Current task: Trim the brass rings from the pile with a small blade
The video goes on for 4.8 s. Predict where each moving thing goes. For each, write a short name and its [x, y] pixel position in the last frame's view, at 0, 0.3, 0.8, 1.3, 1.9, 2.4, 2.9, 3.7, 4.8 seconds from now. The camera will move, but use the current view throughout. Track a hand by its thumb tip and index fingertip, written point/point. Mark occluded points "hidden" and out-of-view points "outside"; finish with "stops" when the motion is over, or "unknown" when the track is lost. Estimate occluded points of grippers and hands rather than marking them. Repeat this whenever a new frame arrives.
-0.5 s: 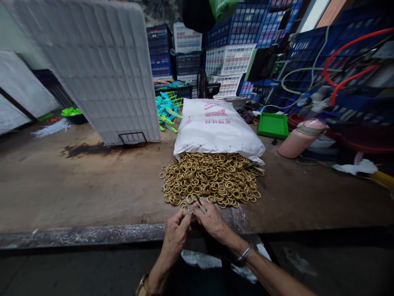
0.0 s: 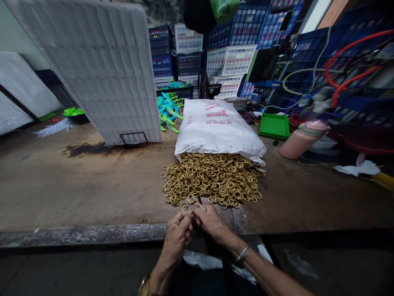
small blade with white handle: [201, 205] [202, 205] [194, 217] [184, 195] [180, 196] [188, 205] [206, 207] [221, 206] [212, 224]
brass ring: [192, 214] [192, 214] [187, 215] [183, 229] hidden hidden hidden hidden hidden
brass ring: hidden hidden hidden hidden hidden [183, 209] [193, 209] [210, 215] [214, 226]
left hand: [191, 213]/[192, 221] [192, 214]/[193, 218] [192, 216]/[192, 225] [181, 221]/[185, 227] [178, 222]/[177, 228] [185, 209]/[184, 208] [199, 212]/[198, 216] [214, 217]/[212, 213] [215, 223]/[209, 225]
right hand: [194, 206]/[196, 216] [194, 206]/[195, 216] [203, 221]/[196, 215] [192, 201]/[186, 193] [187, 199]/[184, 198] [192, 209]/[190, 208] [197, 208]/[201, 213] [212, 208]/[210, 219] [221, 233]/[212, 226]

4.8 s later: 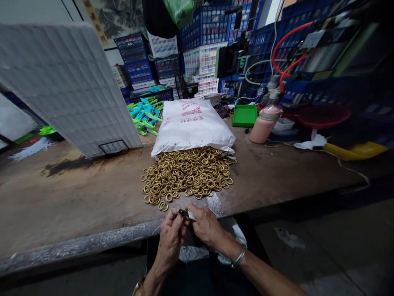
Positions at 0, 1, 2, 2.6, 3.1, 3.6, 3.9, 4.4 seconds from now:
small blade with white handle: [188, 215] [185, 208] [186, 194] [188, 201] [187, 203] [188, 205] [182, 212] [181, 201]
brass ring: hidden hidden [174, 204] [179, 210] [178, 211] [178, 210] [175, 212] [176, 217]
left hand: [183, 212]/[182, 215] [179, 221]/[179, 230] [169, 207]/[171, 204] [181, 211]/[182, 215] [180, 211]/[181, 216] [175, 210]/[177, 218] [174, 209]/[176, 216] [172, 218]/[176, 228]
right hand: [196, 221]/[188, 217] [194, 213]/[187, 209] [176, 198]/[180, 204] [180, 204]/[185, 211] [180, 204]/[182, 211] [186, 208]/[184, 212] [190, 219]/[182, 217] [188, 205]/[183, 202]

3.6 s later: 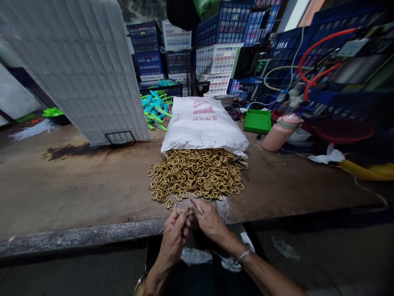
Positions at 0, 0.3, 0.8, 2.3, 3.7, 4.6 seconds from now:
small blade with white handle: [197, 206] [190, 214] [188, 201] [198, 198] [191, 198] [197, 201]
brass ring: hidden hidden hidden [188, 205] [182, 216] hidden
left hand: [186, 211]/[186, 219] [185, 210]/[185, 217] [184, 219]/[187, 230] [190, 203]/[189, 210] [181, 211]/[185, 219] [185, 200]/[187, 206]
right hand: [195, 209]/[193, 214] [198, 221]/[190, 218] [196, 206]/[190, 202] [190, 201]/[192, 208] [197, 203]/[191, 199] [188, 201]/[190, 208]

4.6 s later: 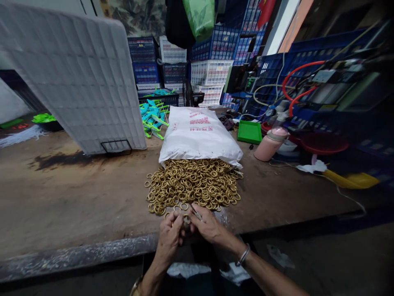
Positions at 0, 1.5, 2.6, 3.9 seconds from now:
small blade with white handle: [196, 214] [188, 224] [174, 213] [204, 222]
brass ring: [187, 220] [185, 219] [174, 248] hidden
left hand: [185, 213]/[186, 218] [185, 219]/[184, 224] [172, 232]/[178, 240] [196, 234]/[196, 241]
right hand: [188, 213]/[190, 221] [198, 231]/[188, 224] [183, 213]/[179, 210] [196, 227]/[198, 234]

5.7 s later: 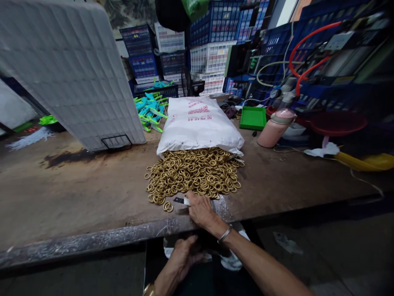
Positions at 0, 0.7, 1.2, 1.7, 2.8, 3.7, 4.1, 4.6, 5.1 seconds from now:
small blade with white handle: [183, 201] [200, 212] [197, 208] [195, 210] [195, 211] [194, 211] [195, 205] [192, 205] [183, 217]
brass ring: hidden [190, 222] [189, 220] [187, 220] [185, 219] [184, 218] [184, 217] [181, 215] [176, 211]
right hand: [192, 205]/[188, 201] [193, 219]/[195, 224] [191, 213]/[194, 225] [189, 212]/[191, 221] [184, 215]/[186, 221] [184, 213]/[188, 229] [184, 208]/[189, 222] [182, 207]/[186, 220] [189, 224]/[181, 220]

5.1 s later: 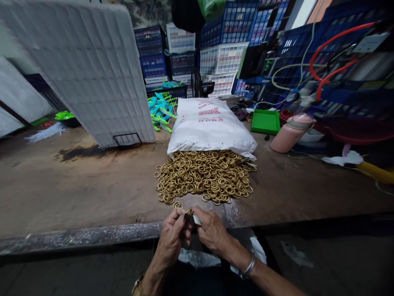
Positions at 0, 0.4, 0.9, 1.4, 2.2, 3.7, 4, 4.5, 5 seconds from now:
small blade with white handle: [194, 218] [193, 219] [194, 210] [172, 207] [202, 200] [203, 208] [200, 216] [197, 220] [203, 209]
brass ring: [189, 212] [187, 213] [200, 231] [199, 241] hidden hidden hidden hidden hidden
brass ring: hidden hidden hidden hidden [189, 207] [195, 218] [194, 217] [191, 218] [195, 219]
left hand: [186, 213]/[185, 218] [185, 215]/[184, 220] [200, 234]/[204, 242] [197, 241]/[199, 244] [186, 215]/[186, 216] [195, 217]/[195, 225] [195, 216]/[193, 221] [194, 218]/[192, 223] [197, 221]/[193, 229]
right hand: [200, 225]/[191, 221] [203, 227]/[192, 219] [202, 213]/[196, 210] [177, 211]/[175, 204] [191, 203]/[191, 211] [198, 209]/[198, 221] [202, 218]/[200, 221] [206, 229]/[197, 219] [208, 217]/[201, 214]

